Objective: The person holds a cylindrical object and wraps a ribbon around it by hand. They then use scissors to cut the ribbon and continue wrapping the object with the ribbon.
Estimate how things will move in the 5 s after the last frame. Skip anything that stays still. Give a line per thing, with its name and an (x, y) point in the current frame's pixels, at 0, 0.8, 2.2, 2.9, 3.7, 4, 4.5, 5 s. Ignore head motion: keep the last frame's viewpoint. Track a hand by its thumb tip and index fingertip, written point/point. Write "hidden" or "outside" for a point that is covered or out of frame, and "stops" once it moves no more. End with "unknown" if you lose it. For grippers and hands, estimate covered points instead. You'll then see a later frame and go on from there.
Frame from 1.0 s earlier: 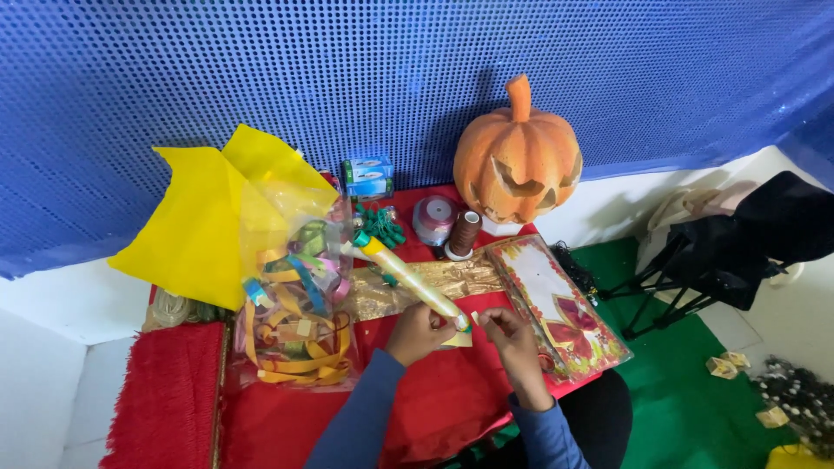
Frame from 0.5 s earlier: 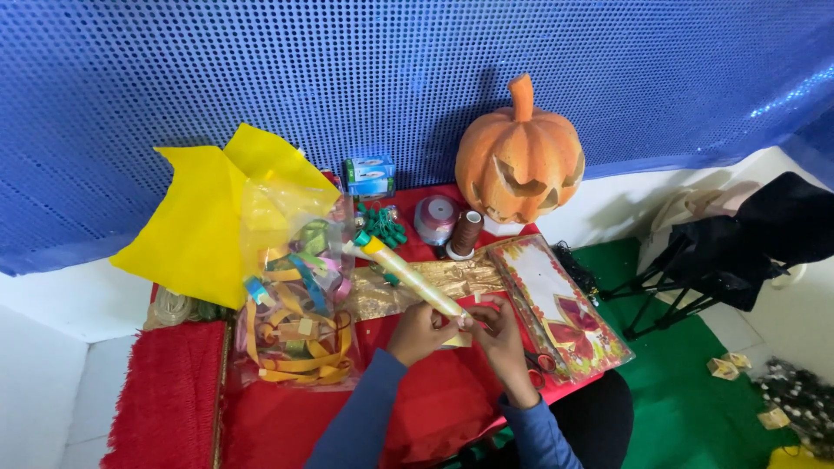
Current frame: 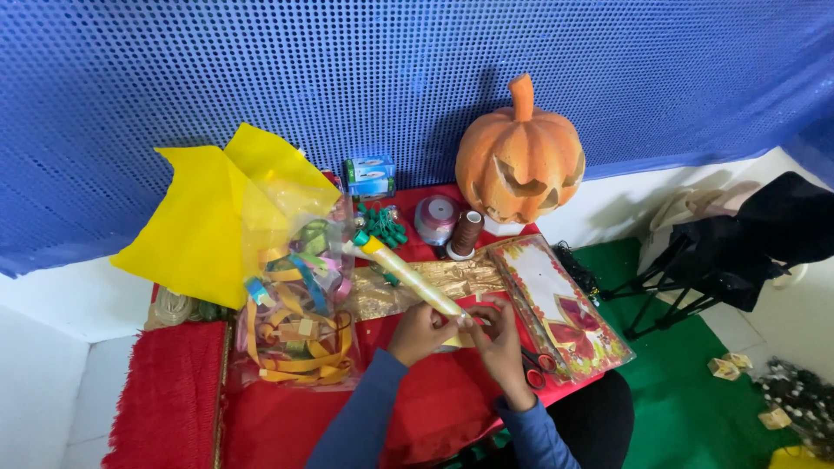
left hand: (460, 319)/(443, 320) (461, 321)/(442, 332) (461, 319)/(440, 330) (461, 318)/(444, 329) (466, 325)/(452, 334) (467, 325)/(436, 336) (469, 333)/(450, 339) (467, 332)/(462, 329)
right hand: (467, 321)/(487, 298) (474, 322)/(472, 321) (473, 318)/(471, 319) (471, 316)/(480, 309) (476, 320)/(466, 323) (475, 319)/(468, 327) (475, 327)/(476, 331) (475, 322)/(471, 326)

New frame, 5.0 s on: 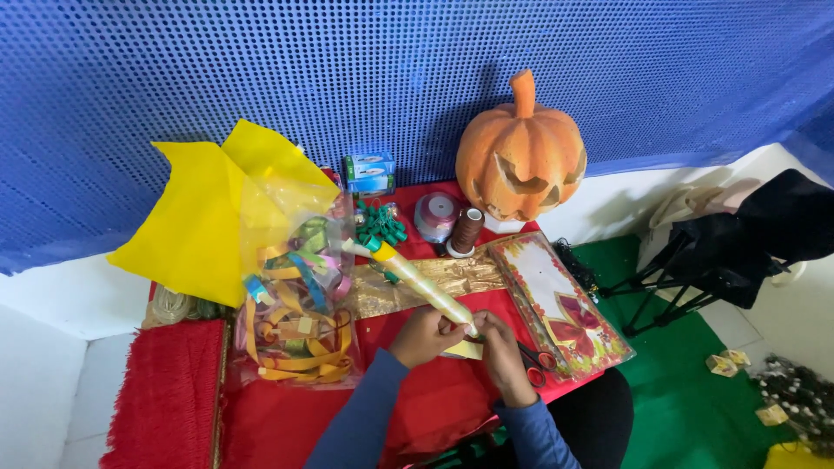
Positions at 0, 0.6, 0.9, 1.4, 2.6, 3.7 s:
yellow ribbon-wrapped tube with green tip: (422, 287) (419, 288) (418, 286) (417, 284) (414, 273) (468, 254)
left hand: (467, 330)/(461, 327) (467, 329)/(460, 329) (468, 328)/(461, 328) (465, 326)/(462, 320) (460, 312)/(446, 316) (414, 281)/(415, 289)
right hand: (475, 320)/(470, 324) (475, 318)/(471, 325) (474, 316)/(467, 325) (477, 328)/(467, 318) (457, 328)/(467, 310) (490, 318)/(487, 307)

